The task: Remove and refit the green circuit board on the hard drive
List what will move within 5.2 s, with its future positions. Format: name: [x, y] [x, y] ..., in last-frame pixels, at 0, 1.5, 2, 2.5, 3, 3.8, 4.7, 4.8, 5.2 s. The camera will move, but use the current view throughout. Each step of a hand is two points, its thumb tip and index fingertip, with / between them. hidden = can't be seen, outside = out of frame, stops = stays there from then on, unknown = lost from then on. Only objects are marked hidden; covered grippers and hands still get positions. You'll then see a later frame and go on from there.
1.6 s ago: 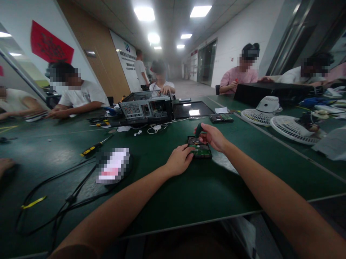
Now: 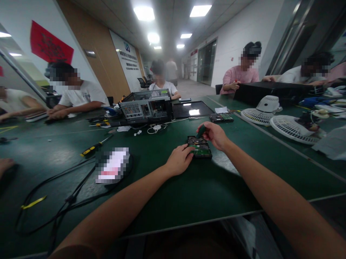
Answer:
dark green-handled screwdriver: [201, 132] [200, 132] [199, 132] [198, 134] [201, 129] [247, 125] [233, 129] stops
left hand: [192, 154]/[195, 148] [192, 154]/[195, 148] [192, 154]/[195, 148] [192, 154]/[195, 148] [192, 154]/[195, 148] [193, 154]/[194, 148] [193, 149]/[191, 140] [188, 144]/[188, 137] [184, 142]/[188, 125]
right hand: [204, 125]/[200, 128] [204, 124]/[197, 127] [202, 124]/[199, 127] [199, 125]/[197, 130] [198, 130]/[198, 127] [244, 124]/[245, 123] [229, 130]/[234, 130] [230, 130]/[233, 130] [234, 132]/[232, 132]

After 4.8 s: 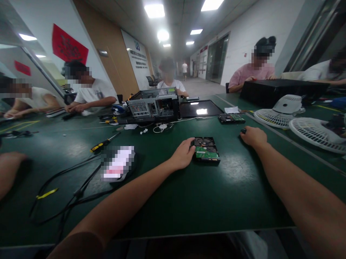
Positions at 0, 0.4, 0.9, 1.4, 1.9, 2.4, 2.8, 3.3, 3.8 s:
hard drive with green circuit board: [206, 150] [206, 149] [206, 157] [207, 158] [197, 148] stops
dark green-handled screwdriver: [244, 132] [245, 133] [245, 133] [243, 132] [241, 133] [223, 135] [214, 138] stops
left hand: [194, 146]/[195, 138] [190, 144]/[195, 126] [195, 163]/[189, 141] [201, 168]/[198, 138] [196, 158]/[186, 135] stops
right hand: [241, 132]/[244, 132] [245, 135]/[243, 134] [245, 135]/[243, 134] [243, 135]/[243, 132] [239, 135]/[240, 135] [220, 140]/[220, 139] [209, 145]/[209, 144] stops

